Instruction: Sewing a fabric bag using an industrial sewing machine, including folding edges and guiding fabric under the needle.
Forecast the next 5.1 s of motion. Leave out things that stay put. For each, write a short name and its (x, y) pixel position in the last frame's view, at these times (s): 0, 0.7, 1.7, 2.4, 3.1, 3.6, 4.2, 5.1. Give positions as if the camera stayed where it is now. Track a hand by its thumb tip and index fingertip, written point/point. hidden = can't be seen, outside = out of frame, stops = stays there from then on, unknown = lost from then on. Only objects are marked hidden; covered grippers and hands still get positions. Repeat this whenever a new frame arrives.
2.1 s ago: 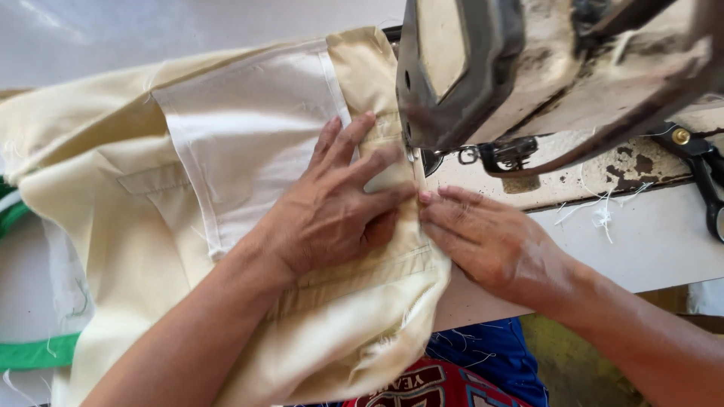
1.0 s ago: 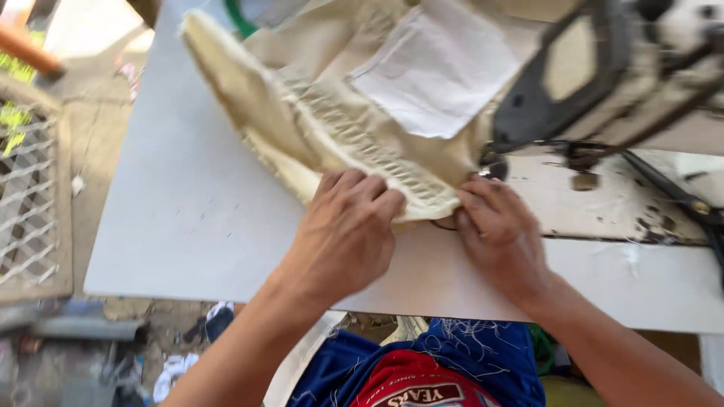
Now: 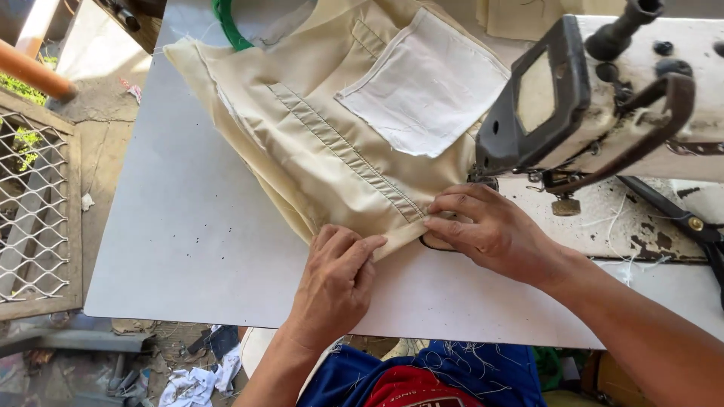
cream fabric bag with green handles: (356, 102) (350, 99) (347, 105) (346, 106) (341, 203) (352, 201) (347, 165) (348, 154)
left hand: (375, 254)/(386, 237) (390, 248)/(392, 245) (382, 249)/(371, 259) (392, 263)/(378, 276) (472, 249)/(484, 224) (468, 251)/(486, 238) (460, 218)/(471, 211) (455, 217)/(466, 214)
right hand: (432, 238)/(426, 223) (429, 235)/(426, 222) (418, 224)/(421, 220) (399, 264)/(397, 248) (488, 304)/(473, 287) (490, 306)/(478, 288) (479, 258)/(471, 250) (482, 244)/(472, 237)

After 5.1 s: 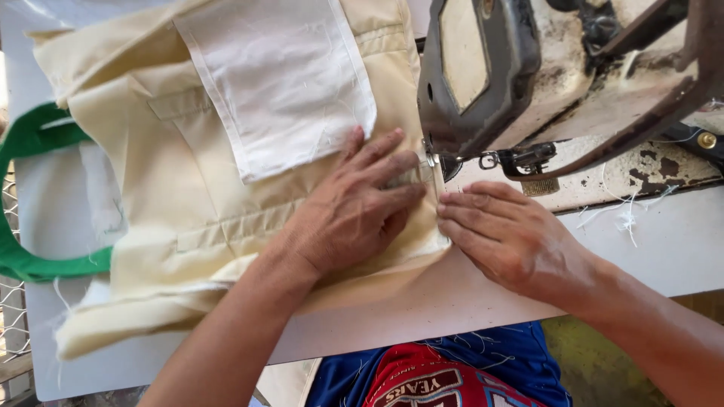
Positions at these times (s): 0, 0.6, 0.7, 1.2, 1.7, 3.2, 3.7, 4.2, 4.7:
cream fabric bag with green handles: (260, 158) (260, 115) (259, 107) (254, 114) (266, 63) (261, 67) (262, 73) (261, 74) (258, 91)
left hand: (411, 203)/(425, 193) (409, 162)/(413, 160) (410, 185)/(400, 175) (380, 219)/(366, 231) (276, 124)/(285, 144) (386, 218)/(392, 216) (400, 235)/(398, 236) (403, 230)/(392, 243) (448, 250)/(426, 233)
right hand: (450, 228)/(436, 222) (444, 201)/(428, 185) (442, 201)/(431, 186) (423, 223)/(413, 202) (397, 232)/(399, 224) (416, 214)/(399, 212) (415, 219)/(402, 219) (418, 221)/(413, 219) (444, 230)/(444, 225)

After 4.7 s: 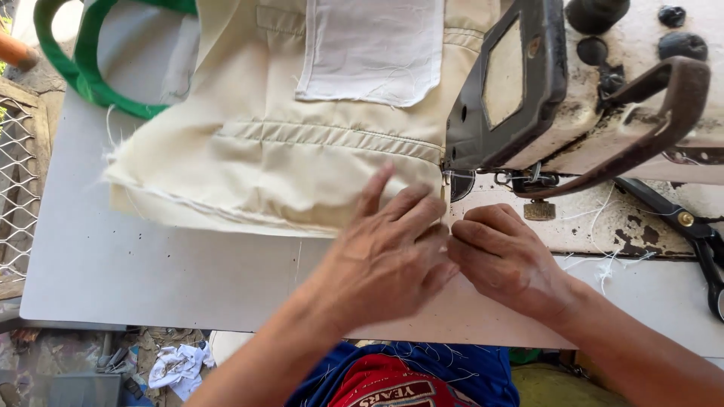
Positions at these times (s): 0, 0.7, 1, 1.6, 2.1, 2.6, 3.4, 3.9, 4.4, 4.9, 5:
cream fabric bag with green handles: (319, 85) (311, 96) (311, 92) (312, 96) (309, 86) (305, 83) (307, 83) (306, 84) (309, 82) (300, 79) (299, 82)
left hand: (447, 259)/(431, 241) (425, 245)/(444, 216) (413, 242)/(437, 212) (420, 246)/(454, 211) (425, 220)/(447, 195) (431, 211)/(437, 202) (427, 225)/(434, 209) (423, 232)/(439, 209) (421, 241)/(451, 205) (421, 225)/(442, 197) (421, 217)/(439, 196)
right hand: (447, 243)/(447, 239) (448, 244)/(448, 233) (447, 241)/(442, 230) (452, 240)/(449, 240) (456, 217)/(448, 211) (453, 217)/(453, 211) (458, 216)/(451, 206) (459, 216)/(456, 212) (464, 220)/(453, 210) (456, 207)/(447, 200) (455, 206)/(446, 196)

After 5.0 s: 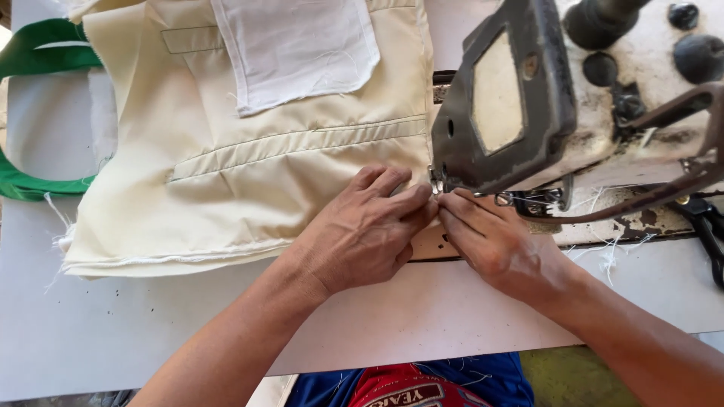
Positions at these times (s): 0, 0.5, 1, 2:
right hand: (448, 216)/(436, 206) (452, 232)/(437, 202) (447, 234)/(436, 192) (444, 240)/(434, 195)

